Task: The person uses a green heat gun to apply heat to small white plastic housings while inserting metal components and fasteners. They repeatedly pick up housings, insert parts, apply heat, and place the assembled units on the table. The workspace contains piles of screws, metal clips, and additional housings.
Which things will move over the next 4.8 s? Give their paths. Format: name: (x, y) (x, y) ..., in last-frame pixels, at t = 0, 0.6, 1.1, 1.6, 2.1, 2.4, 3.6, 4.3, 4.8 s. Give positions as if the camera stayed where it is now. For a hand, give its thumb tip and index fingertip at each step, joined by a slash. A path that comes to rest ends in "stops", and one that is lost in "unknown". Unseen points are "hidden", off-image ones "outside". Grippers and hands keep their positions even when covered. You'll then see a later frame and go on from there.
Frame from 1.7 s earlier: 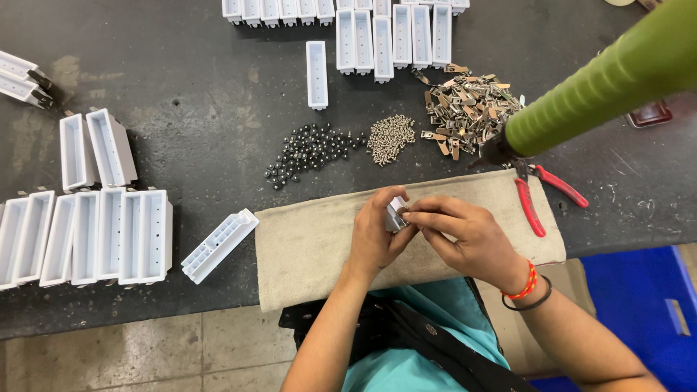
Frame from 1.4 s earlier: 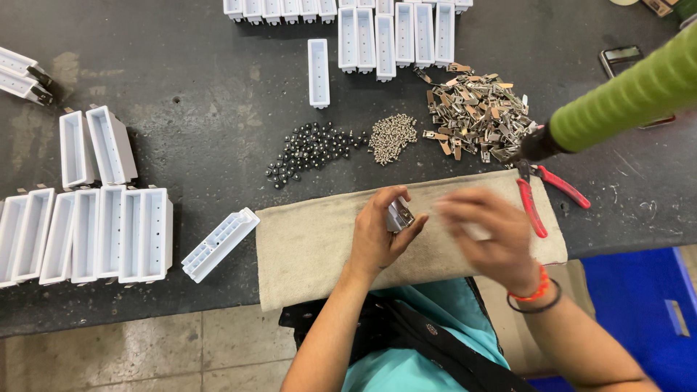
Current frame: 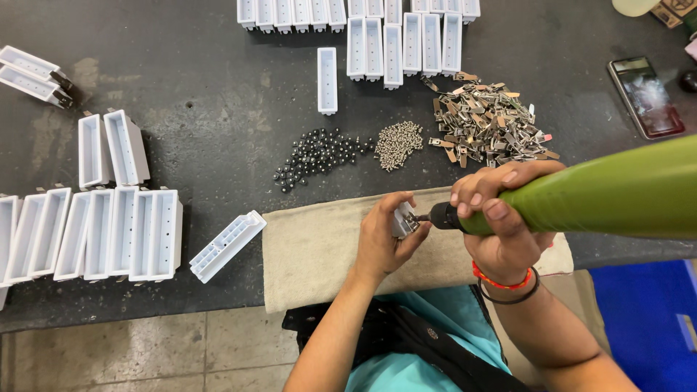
green hanging electric screwdriver: (594, 198) (547, 165) (471, 158) (493, 123) (560, 165) outside stops
white plastic housing with metal clips: (404, 221) (404, 219) (409, 215) (399, 220) (373, 197) (208, 109) (147, 141) stops
white plastic housing: (327, 81) (327, 81) (327, 81) (327, 81) (327, 81) (327, 81) (327, 81) (321, 168) (402, 222)
left hand: (429, 223)/(407, 193) (426, 222)/(405, 193) (430, 218)/(406, 186) (426, 224)/(394, 189) (397, 205)/(349, 176) (237, 115)/(166, 91) (333, 122)/(311, 98) (286, 139)/(293, 167) (399, 177)/(377, 184)
right hand: (498, 204)/(513, 186) (461, 192)/(485, 177) (460, 187)/(481, 172) (461, 169)/(469, 152) (583, 192)/(548, 163) (567, 199)/(547, 193) (498, 205)/(498, 206) (480, 209)/(482, 207) (483, 210)/(484, 211)

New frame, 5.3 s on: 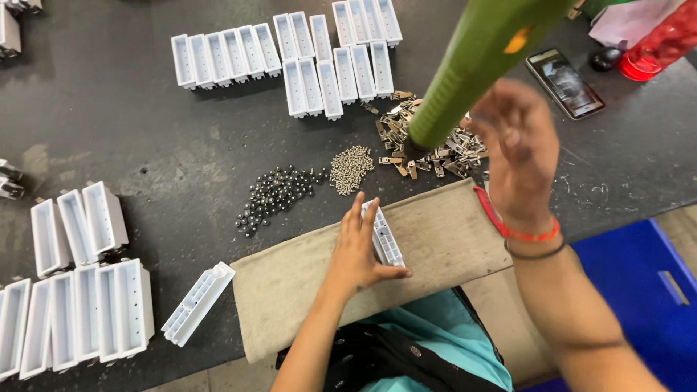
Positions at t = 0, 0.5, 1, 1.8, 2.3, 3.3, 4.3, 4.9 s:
green hanging electric screwdriver: (479, 54) (492, 112) (460, 175) (456, 172) (444, 179) (426, 193) (503, 176) (473, 175)
left hand: (406, 275)/(373, 199) (390, 274)/(360, 208) (317, 207)/(313, 198) (323, 210)/(317, 203) (315, 205)/(313, 197) (314, 209)/(311, 202) (377, 243)/(373, 236) (380, 248)/(378, 243)
right hand: (511, 137)/(499, 101) (403, 170)/(414, 132) (393, 205)/(399, 178) (388, 204)/(399, 186) (377, 206)/(389, 191) (370, 218)/(381, 201) (425, 211)/(440, 191) (398, 204)/(412, 186)

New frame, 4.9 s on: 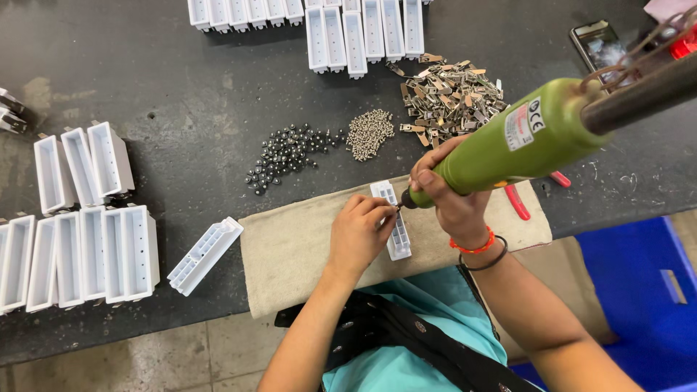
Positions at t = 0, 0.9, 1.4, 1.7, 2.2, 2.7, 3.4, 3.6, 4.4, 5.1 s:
green hanging electric screwdriver: (506, 147) (491, 152) (519, 137) (504, 145) (484, 141) (572, 120) (664, 90) (642, 116) (578, 124) (628, 19)
white plastic housing: (392, 220) (392, 220) (391, 219) (393, 215) (393, 215) (403, 210) (366, 218) (390, 225) (391, 224) (390, 215)
left hand: (394, 217)/(392, 212) (393, 216)/(393, 209) (408, 241)/(374, 185) (415, 256)/(375, 177) (415, 252)/(373, 177) (407, 230)/(398, 185) (397, 213)/(368, 197) (420, 217)/(390, 205) (412, 220)/(388, 203) (416, 207)/(393, 191)
right hand: (422, 171)/(440, 153) (415, 179)/(433, 161) (424, 173)/(442, 153) (416, 178)/(434, 159) (406, 180)/(418, 161) (464, 168)/(478, 147) (516, 143)/(527, 121) (505, 175)/(505, 148) (457, 189)/(464, 160) (499, 137)/(507, 109)

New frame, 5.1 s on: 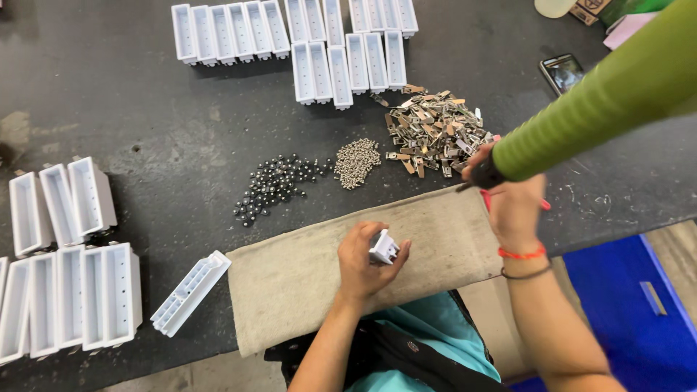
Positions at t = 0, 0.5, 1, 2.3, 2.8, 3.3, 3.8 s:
small metal clip: hidden (425, 168) (424, 211) (388, 254) (388, 261) (387, 257) (383, 264)
left hand: (408, 239)/(385, 225) (410, 245)/(383, 228) (409, 245)/(382, 229) (393, 260)/(382, 227) (406, 268)/(387, 228) (406, 258)/(383, 231) (401, 264)/(383, 234)
right hand: (485, 172)/(492, 144) (426, 170)/(429, 165) (432, 210)/(430, 196) (393, 266)/(393, 255) (391, 273)/(392, 258) (424, 239)/(412, 233) (386, 199)/(383, 192)

